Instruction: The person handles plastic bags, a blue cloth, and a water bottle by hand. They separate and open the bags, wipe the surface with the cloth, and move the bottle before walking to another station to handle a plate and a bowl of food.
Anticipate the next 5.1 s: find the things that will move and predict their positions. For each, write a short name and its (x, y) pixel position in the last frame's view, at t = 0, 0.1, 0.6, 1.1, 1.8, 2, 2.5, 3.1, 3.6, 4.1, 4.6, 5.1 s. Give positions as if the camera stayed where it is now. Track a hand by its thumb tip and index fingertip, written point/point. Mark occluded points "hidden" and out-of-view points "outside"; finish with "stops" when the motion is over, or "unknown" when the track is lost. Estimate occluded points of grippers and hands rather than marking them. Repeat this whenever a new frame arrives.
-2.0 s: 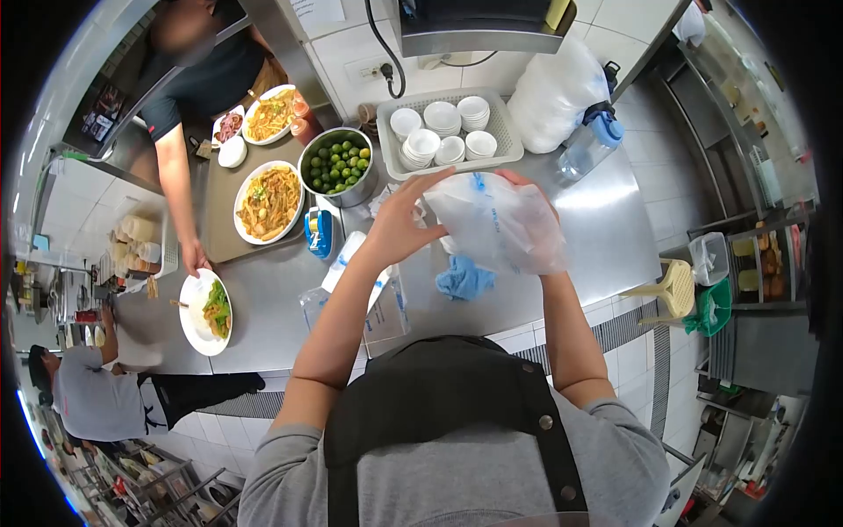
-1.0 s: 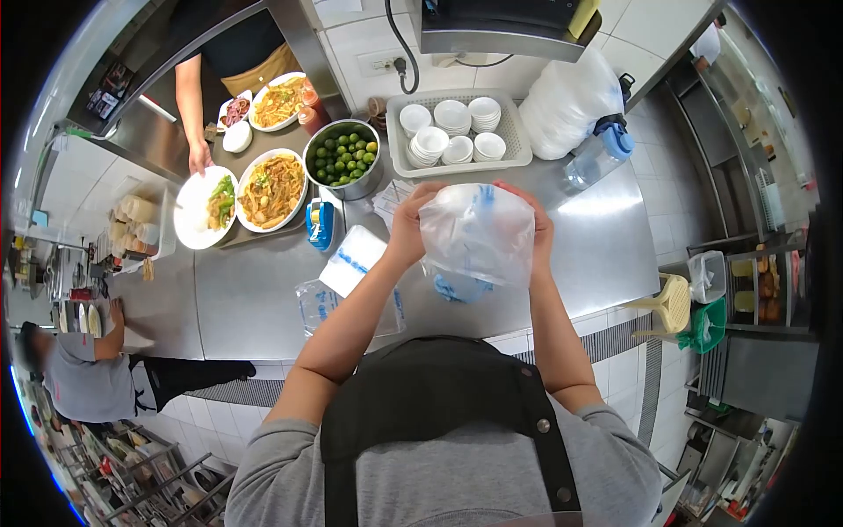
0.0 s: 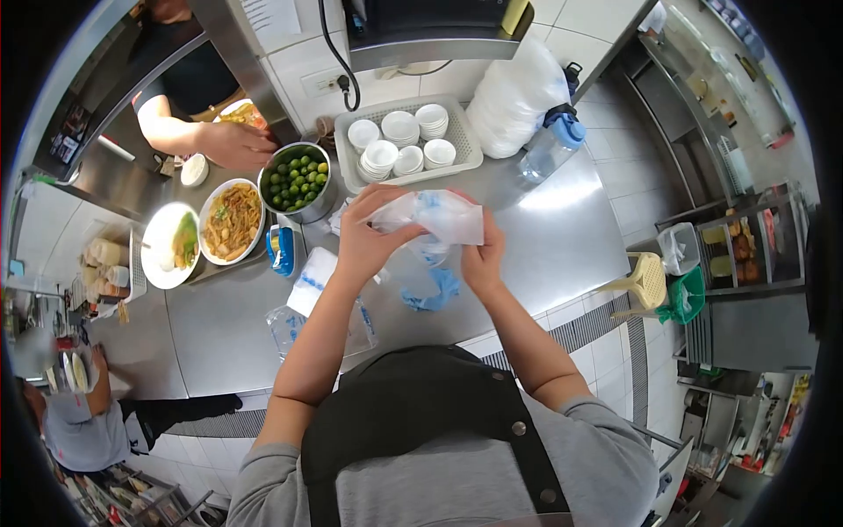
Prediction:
translucent plastic bag with blue print: (419, 270) (420, 275) (418, 279) (415, 281) (411, 283) (396, 284) (409, 274) (338, 280) (378, 309) (368, 292) (377, 306) (388, 290)
left hand: (424, 233)/(411, 194) (429, 236)/(414, 197) (421, 245)/(411, 207) (423, 226)/(411, 200) (414, 237)/(408, 203) (418, 240)/(403, 191) (418, 217)/(413, 200) (272, 246)/(297, 234) (368, 296)/(333, 241) (357, 302)/(341, 260) (377, 290)/(371, 265) (354, 308)/(329, 314)
right hand: (456, 229)/(454, 199) (456, 235)/(453, 209) (452, 228)/(444, 197) (458, 217)/(445, 195) (447, 241)/(453, 192) (444, 240)/(460, 187) (440, 208)/(436, 195) (426, 308)/(431, 280) (432, 325)/(435, 309) (398, 309)/(402, 286) (390, 279)/(392, 272) (420, 264)/(420, 256)

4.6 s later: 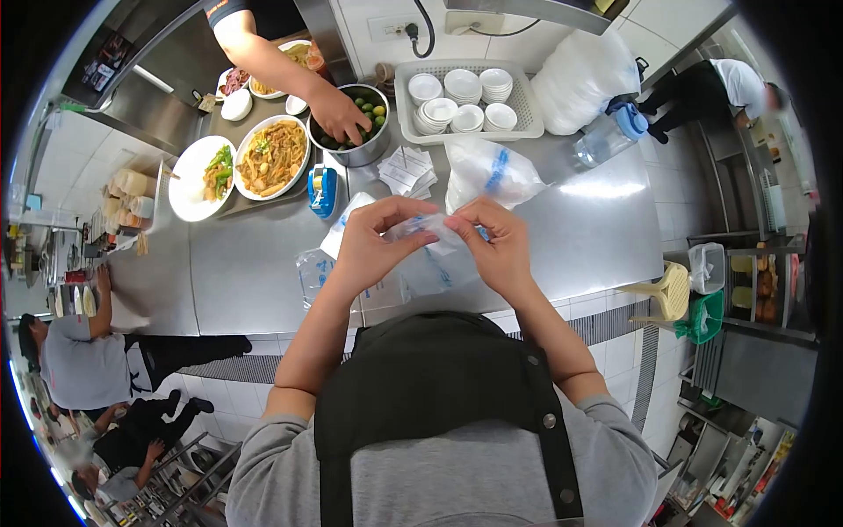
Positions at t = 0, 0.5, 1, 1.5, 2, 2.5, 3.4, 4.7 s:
translucent plastic bag with blue print: (432, 254) (447, 238) (488, 241) (497, 270) (480, 261) (487, 199) (494, 180) (490, 204)
translucent plastic bag with blue print: hidden hidden (379, 259) (425, 306) (423, 291) (439, 219) (447, 233) (492, 282)
flat stack of folded white plastic bags: (345, 225) (345, 225) (375, 229) (350, 212) stops
left hand: (434, 237)/(433, 209) (402, 255)/(373, 257) (378, 228)/(374, 216) (465, 286)/(457, 277) (464, 212)/(463, 218) (468, 148)/(465, 147) (453, 157)/(462, 144) (470, 213)/(463, 189)
right hand: (451, 228)/(453, 221) (490, 215)/(493, 205) (535, 218)/(553, 219) (516, 240)/(530, 237) (542, 221)/(549, 221) (531, 168)/(533, 174) (511, 170)/(506, 165) (513, 193)/(512, 176)

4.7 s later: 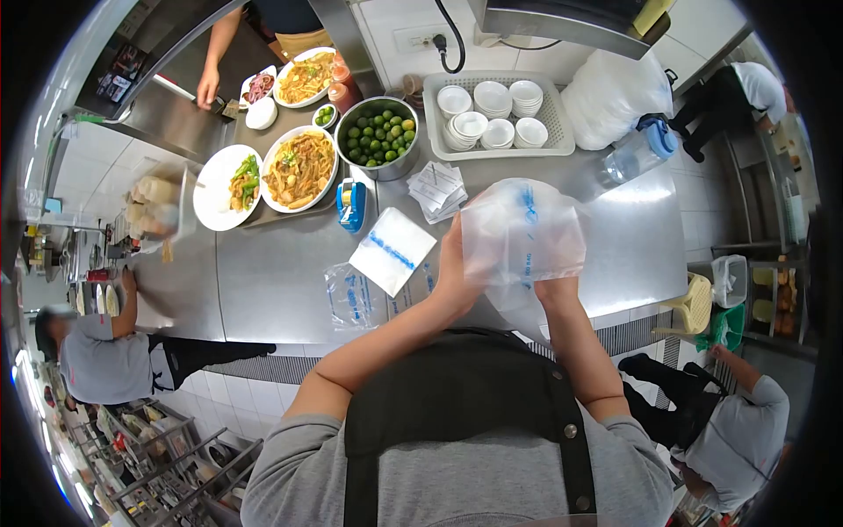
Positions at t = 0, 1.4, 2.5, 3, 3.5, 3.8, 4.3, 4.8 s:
translucent plastic bag with blue print: (523, 235) (511, 205) (505, 115) (500, 101) (503, 101) (503, 90) (506, 81) (495, 50)
translucent plastic bag with blue print: (522, 312) (487, 277) (471, 205) (473, 184) (469, 178) (467, 179) (470, 158) (431, 157)
left hand: (503, 243)/(496, 217) (507, 221)/(500, 172) (491, 169)/(481, 135) (494, 148)/(476, 116) (494, 137)/(472, 110) (491, 146)/(470, 114) (490, 129)/(474, 89) (342, 99)/(412, 92)
right hand: (547, 224)/(545, 205) (519, 227)/(550, 195) (498, 179)/(520, 124) (500, 155)/(515, 115) (508, 157)/(520, 133) (513, 140)/(529, 104) (502, 138)/(520, 97) (487, 186)/(530, 143)

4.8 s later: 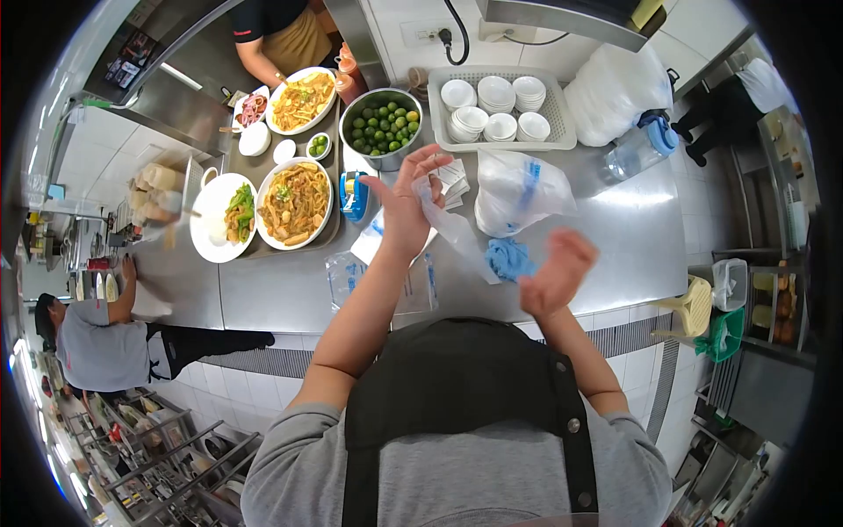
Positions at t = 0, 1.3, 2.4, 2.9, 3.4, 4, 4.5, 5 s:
translucent plastic bag with blue print: (454, 231) (403, 244) (498, 276) (516, 203) (517, 182) (514, 178) (516, 182) (517, 200)
left hand: (359, 172)/(437, 148) (377, 206)/(376, 204) (480, 272)/(477, 261) (495, 161)/(501, 159) (494, 150)/(498, 150) (498, 162)/(495, 150) (495, 181)/(490, 156) (511, 204)/(505, 172)
right hand: (508, 266)/(555, 233) (431, 225)/(427, 225) (503, 256)/(511, 255) (573, 186)/(576, 186) (551, 166)/(552, 160) (544, 156)/(541, 147) (559, 183)/(557, 170) (552, 199)/(554, 185)

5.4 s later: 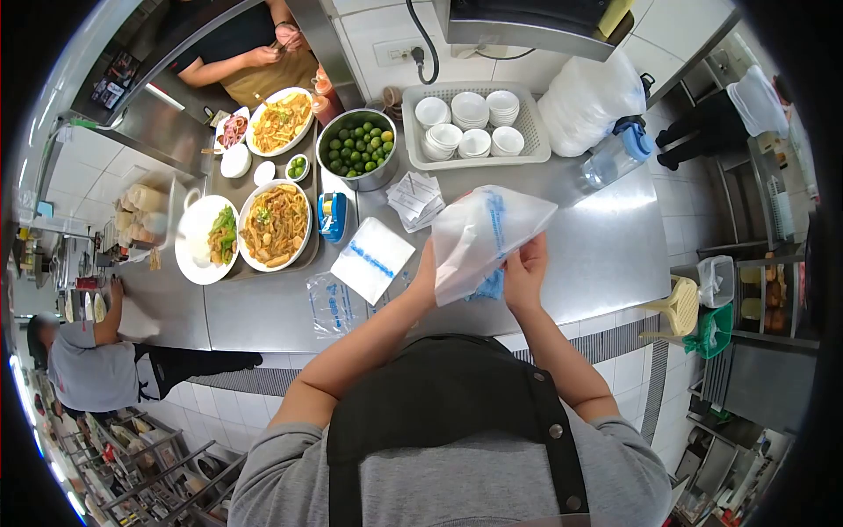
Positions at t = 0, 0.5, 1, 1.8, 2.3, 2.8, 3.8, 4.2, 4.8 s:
translucent plastic bag with blue print: (487, 237) (493, 221) (494, 210) (493, 193) (493, 200) stops
crumpled blue cloth: (486, 285) (486, 285) (486, 285) (486, 285) (474, 271) (464, 271) (474, 276) stops
flat stack of folded white plastic bags: (371, 260) (371, 260) (371, 260) (371, 260) (371, 260) (374, 252) (391, 307) (496, 282) (546, 281)
left hand: (485, 244)/(476, 210) (472, 240)/(459, 183) (479, 236)/(469, 195) (490, 203)/(456, 165) (425, 231)/(408, 207) (356, 258)/(336, 246) (319, 302)/(303, 300) (320, 307)/(301, 302) (334, 335)/(327, 335)
right hand: (507, 240)/(516, 220) (508, 243)/(532, 191) (487, 239)/(509, 183) (485, 216)/(504, 177) (471, 270)/(495, 236) (455, 295)/(448, 274) (405, 293)/(403, 282) (508, 276)/(513, 262) (519, 294)/(577, 263)

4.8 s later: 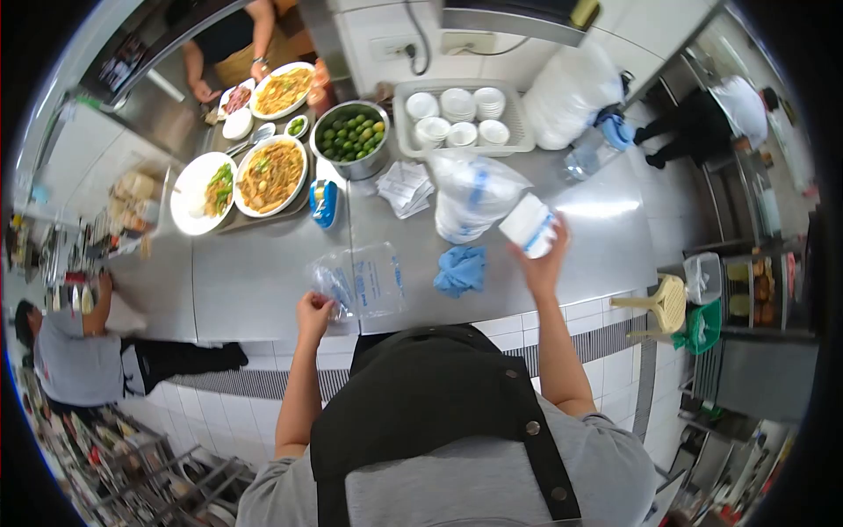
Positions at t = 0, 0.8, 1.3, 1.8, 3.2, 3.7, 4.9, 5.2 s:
translucent plastic bag with blue print: (477, 184) (585, 187) (604, 154) (612, 151) hidden hidden hidden hidden
flat stack of folded white plastic bags: (531, 225) (498, 327) (498, 327) (498, 327) hidden hidden hidden hidden
clear printed plastic wrapper: (357, 282) (416, 286) (472, 251) (472, 255) hidden hidden hidden hidden
bottle covered with layered plastic bags: (468, 206) (561, 202) (587, 167) (598, 164) hidden hidden hidden hidden
left hand: (333, 303)/(326, 302) (428, 290)/(424, 285) (427, 250)/(426, 252) (439, 277)/(427, 268) (292, 492)/(295, 488) (322, 496)/(324, 497) (196, 423)/(199, 425) (191, 417)/(191, 420)
right hand: (509, 248)/(560, 216) (531, 221)/(567, 204) (559, 179)/(587, 167) (567, 188)/(593, 173) (312, 419)/(309, 411) (259, 422)/(260, 417) (205, 400)/(208, 396) (166, 386)/(169, 384)

